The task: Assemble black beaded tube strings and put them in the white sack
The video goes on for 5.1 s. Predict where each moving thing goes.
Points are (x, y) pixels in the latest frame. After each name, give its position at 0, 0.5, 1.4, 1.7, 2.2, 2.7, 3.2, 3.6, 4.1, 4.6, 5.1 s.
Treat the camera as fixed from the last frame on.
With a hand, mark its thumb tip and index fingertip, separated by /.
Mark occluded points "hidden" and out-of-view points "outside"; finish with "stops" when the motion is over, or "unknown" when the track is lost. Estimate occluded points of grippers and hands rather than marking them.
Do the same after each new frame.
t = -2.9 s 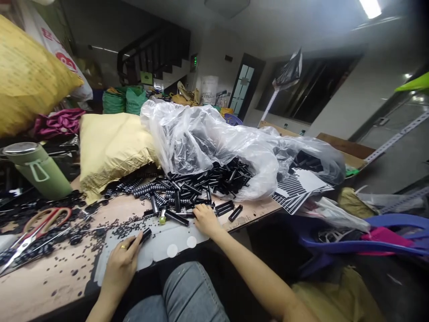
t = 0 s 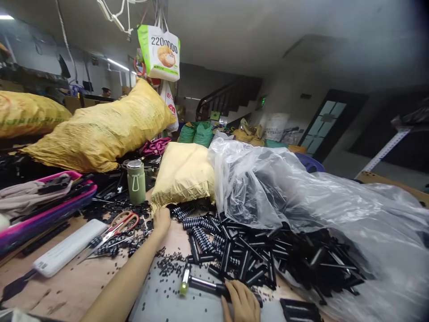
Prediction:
small mallet with yellow-green head: hidden (215, 309) (215, 309) (215, 309) (215, 309) (215, 309) (215, 309) (210, 297) (200, 308) (183, 302) (225, 321)
black beaded string: hidden (167, 264) (159, 260) (168, 278) (152, 295) (149, 314) (170, 303) (174, 301) (176, 295) (175, 283) hidden
black plastic holder: hidden hidden (171, 262) (178, 275) (169, 311) (156, 310) (174, 300) (178, 300) (180, 293) (178, 283) hidden
left hand: (163, 214)/(166, 215) (156, 281)/(158, 269) (175, 260)/(171, 264) (175, 280)/(176, 272) (155, 265)/(169, 257) (161, 266)/(168, 272) (171, 303)/(178, 277) (155, 308)/(176, 292) outside/(180, 288) (167, 301)/(179, 279) outside/(19, 296)

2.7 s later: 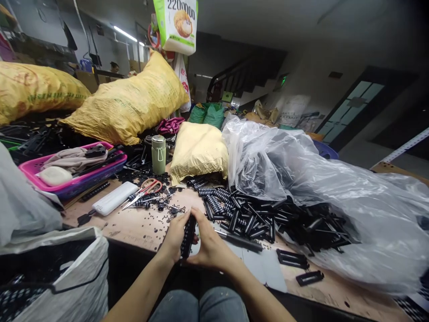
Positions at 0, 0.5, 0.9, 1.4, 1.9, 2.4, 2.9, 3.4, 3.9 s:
small mallet with yellow-green head: (229, 238) (229, 238) (226, 236) (223, 236) (208, 235) (238, 249) stops
black beaded string: (186, 238) (195, 239) (197, 239) (198, 237) (198, 229) hidden hidden hidden hidden
black plastic holder: (191, 236) (198, 237) (200, 239) (201, 236) (200, 229) hidden hidden hidden hidden
black plastic holder: hidden hidden hidden hidden hidden hidden (198, 237) (212, 255) (217, 247)
left hand: (193, 211)/(196, 217) (197, 239)/(200, 225) (184, 241)/(198, 234) (200, 252)/(201, 232) (193, 238)/(200, 227) (127, 229)/(113, 209) (203, 220)/(198, 228) (218, 200)/(212, 197) (188, 202)/(178, 198)
right hand: (189, 262)/(192, 211) (193, 256)/(199, 221) (227, 236)/(228, 238) (227, 248)/(226, 260) (214, 244)/(216, 254) (209, 213)/(210, 214) (192, 256)/(197, 218) (206, 279)/(213, 235) (211, 269)/(221, 228)

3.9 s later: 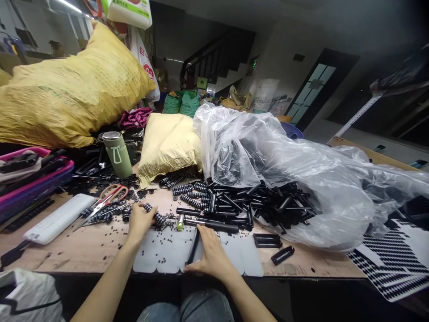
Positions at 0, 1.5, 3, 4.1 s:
small mallet with yellow-green head: (207, 224) (207, 224) (198, 225) (201, 235)
black plastic holder: (193, 248) (176, 257) (183, 246) (120, 245)
black beaded string: (154, 215) (166, 246) (178, 245) (116, 249)
left hand: (158, 205)/(147, 201) (171, 221)/(179, 217) (171, 251)/(184, 240) (95, 274)/(116, 241)
right hand: (186, 275)/(197, 226) (169, 298)/(182, 223) (206, 233)/(208, 234) (208, 250)/(211, 252)

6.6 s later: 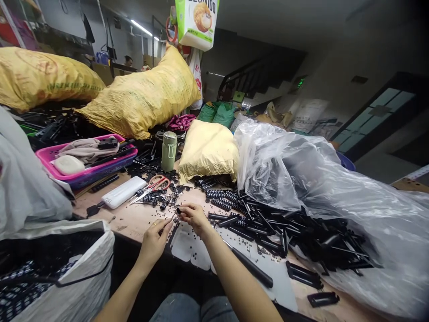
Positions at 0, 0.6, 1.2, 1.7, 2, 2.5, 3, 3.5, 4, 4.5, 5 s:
black beaded string: (165, 227) (170, 226) (172, 219) (171, 222) (162, 217) (172, 216) (165, 212) (165, 209) (170, 210) (170, 208) (171, 211)
left hand: (171, 224)/(174, 220) (176, 224)/(177, 217) (179, 217)/(181, 209) (177, 219)/(179, 210) (170, 211)/(171, 211) (180, 212)/(179, 205) (172, 207)/(173, 203) (172, 205)/(173, 205) (175, 208)/(176, 200) (173, 209)/(172, 197) (173, 211)/(174, 202)
right hand: (179, 208)/(178, 209) (189, 206)/(187, 205) (188, 203)/(189, 204) (180, 210)/(179, 210) (188, 188)/(183, 187) (181, 207)/(178, 201) (183, 193)/(177, 190) (188, 192)/(184, 189) (181, 195)/(183, 199) (176, 206)/(174, 201) (180, 202)/(182, 208)

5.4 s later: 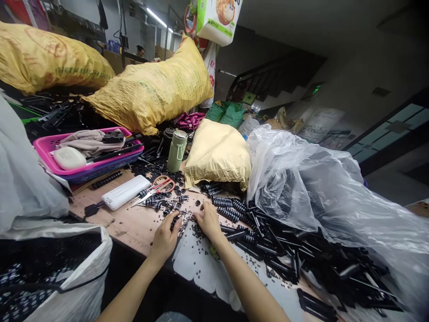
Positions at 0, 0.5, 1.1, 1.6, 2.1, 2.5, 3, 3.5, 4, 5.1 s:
small mallet with yellow-green head: (214, 253) (214, 253) (214, 253) (214, 253) (214, 253) (214, 253) (214, 253) (214, 253) (214, 253) (254, 280)
black beaded string: (174, 223) (178, 218) (174, 216) (162, 216) (188, 230) (214, 250) (211, 246) (218, 238) (216, 263) (208, 258)
black plastic holder: hidden hidden hidden hidden hidden hidden (236, 238) (231, 251) (225, 268) (213, 259)
left hand: (179, 221)/(180, 214) (182, 219)/(184, 209) (178, 217)/(179, 204) (170, 212)/(173, 212) (193, 227)/(194, 218) (219, 248)/(220, 234) (218, 249)/(214, 234) (236, 246)/(225, 239) (224, 240)/(225, 237) (198, 262)/(212, 255)
right hand: (197, 213)/(198, 211) (188, 211)/(186, 206) (185, 216)/(178, 210) (188, 192)/(185, 188) (199, 226)/(194, 223) (228, 256)/(219, 246) (249, 236)/(243, 236) (234, 264)/(230, 244) (216, 303)/(231, 240) (254, 291)/(249, 300)

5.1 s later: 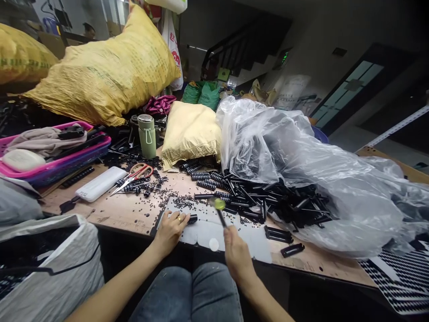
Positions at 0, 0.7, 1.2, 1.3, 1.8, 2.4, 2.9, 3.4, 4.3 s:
small mallet with yellow-green head: (224, 224) (189, 224) (208, 222) (205, 225) (200, 217) (218, 216) (231, 236) (253, 234) (253, 234)
black beaded string: (188, 219) (176, 219) (183, 223) (189, 226) (188, 216) hidden hidden hidden hidden
black plastic holder: (192, 219) (173, 220) (180, 224) (186, 227) (185, 217) hidden hidden hidden hidden
black plastic holder: hidden hidden hidden hidden hidden hidden (207, 199) (207, 206) (226, 233)
left hand: (180, 224)/(192, 216) (197, 225)/(198, 212) (199, 218)/(202, 210) (208, 221)/(209, 212) (207, 212)/(206, 199) unknown
right hand: (223, 231)/(222, 239) (198, 230)/(199, 240) (212, 225)/(214, 236) (213, 230)/(215, 241) (209, 227)/(212, 236) (224, 221)/(227, 233) (225, 232)/(229, 234) (209, 228)/(218, 198) (215, 253)/(230, 214)

